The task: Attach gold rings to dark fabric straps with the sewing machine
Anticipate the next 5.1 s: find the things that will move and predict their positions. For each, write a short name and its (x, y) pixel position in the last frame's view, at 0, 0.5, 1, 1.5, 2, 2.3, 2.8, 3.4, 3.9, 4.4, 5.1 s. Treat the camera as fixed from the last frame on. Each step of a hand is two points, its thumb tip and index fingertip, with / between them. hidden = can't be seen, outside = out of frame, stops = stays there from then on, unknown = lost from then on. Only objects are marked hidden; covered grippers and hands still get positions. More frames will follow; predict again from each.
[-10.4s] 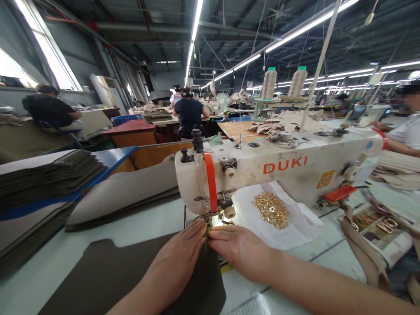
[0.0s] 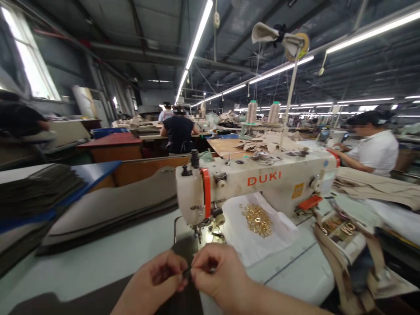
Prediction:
dark fabric panel: (112, 299) (112, 299) (112, 299) outside outside outside outside outside outside (119, 311) (120, 308)
short dark fabric strap: (187, 273) (187, 272) (190, 273) (189, 273) (190, 273) (191, 269) (193, 271) (199, 273) (197, 266) (199, 264) (199, 262)
right hand: (191, 277)/(193, 279) (192, 278)/(192, 275) (198, 278)/(193, 285) (197, 275)/(191, 278) (193, 272)/(192, 279) (196, 267)/(193, 276) (200, 276)/(200, 284) (212, 308)/(206, 302) (195, 311)/(195, 309) (196, 312)/(196, 309) (197, 301)/(196, 299)

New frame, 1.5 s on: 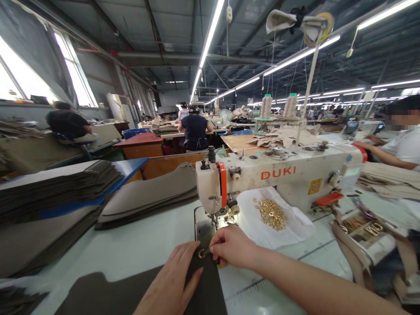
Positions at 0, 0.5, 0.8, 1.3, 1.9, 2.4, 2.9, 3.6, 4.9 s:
dark fabric panel: (141, 287) (138, 302) (146, 296) (150, 287) (155, 277) (158, 268) (162, 264) (163, 262) (182, 228)
short dark fabric strap: (209, 251) (210, 251) (211, 248) (212, 250) (217, 252) (216, 246) (217, 244) (217, 243) (217, 225)
left hand: (196, 267)/(202, 248) (204, 252)/(210, 260) (205, 250)/(211, 259) (206, 251)/(211, 259) (206, 249)/(213, 257) (208, 248)/(213, 257) (210, 247)/(214, 254) (210, 247)/(214, 255) (214, 224)/(219, 229)
right hand: (216, 254)/(211, 256) (212, 251)/(212, 256) (215, 247)/(212, 254) (218, 255)/(219, 261) (229, 280)/(224, 276) (215, 281)/(215, 280) (216, 282)/(216, 280) (216, 273)/(215, 273) (222, 243)/(222, 242)

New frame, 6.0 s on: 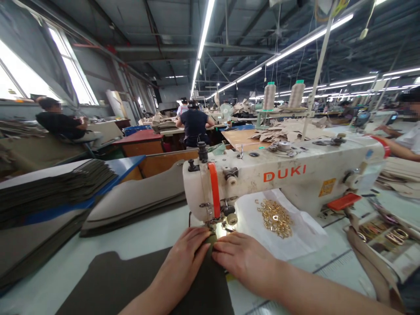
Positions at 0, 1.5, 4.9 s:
dark fabric panel: (141, 282) (151, 265) hidden
left hand: (207, 241)/(214, 237) (204, 252)/(213, 241) unknown

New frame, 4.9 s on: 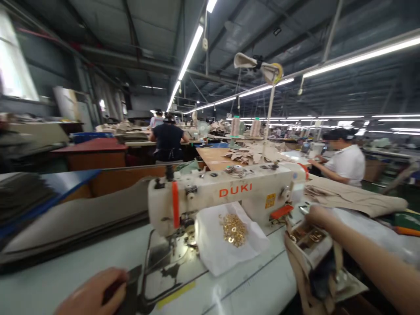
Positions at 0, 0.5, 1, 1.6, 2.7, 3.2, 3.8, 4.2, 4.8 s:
short dark fabric strap: hidden (128, 274) (127, 275) (121, 276) (118, 288) (116, 286) (124, 283) (121, 284) (116, 290)
gold ring: hidden hidden hidden (115, 288) (112, 298) (108, 283) (111, 287) (114, 287) (104, 298)
pink thread snips: hidden (330, 216) (164, 310) (150, 285) hidden (154, 261) (141, 268) (134, 276) (138, 294)

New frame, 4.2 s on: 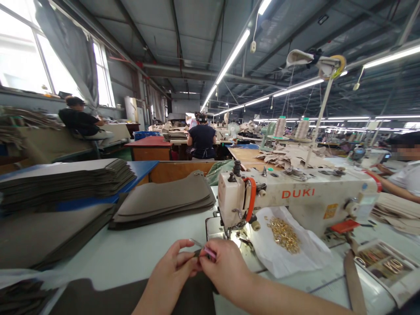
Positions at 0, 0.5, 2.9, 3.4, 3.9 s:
dark fabric panel: (128, 297) (125, 301) (145, 306) (133, 314) outside
pink thread snips: (206, 250) (218, 266) (221, 275) (222, 270) (222, 273)
right hand: (205, 260)/(205, 266) (209, 287)/(217, 293) (216, 287)/(216, 293) (211, 291)/(211, 285) (214, 286)/(218, 292)

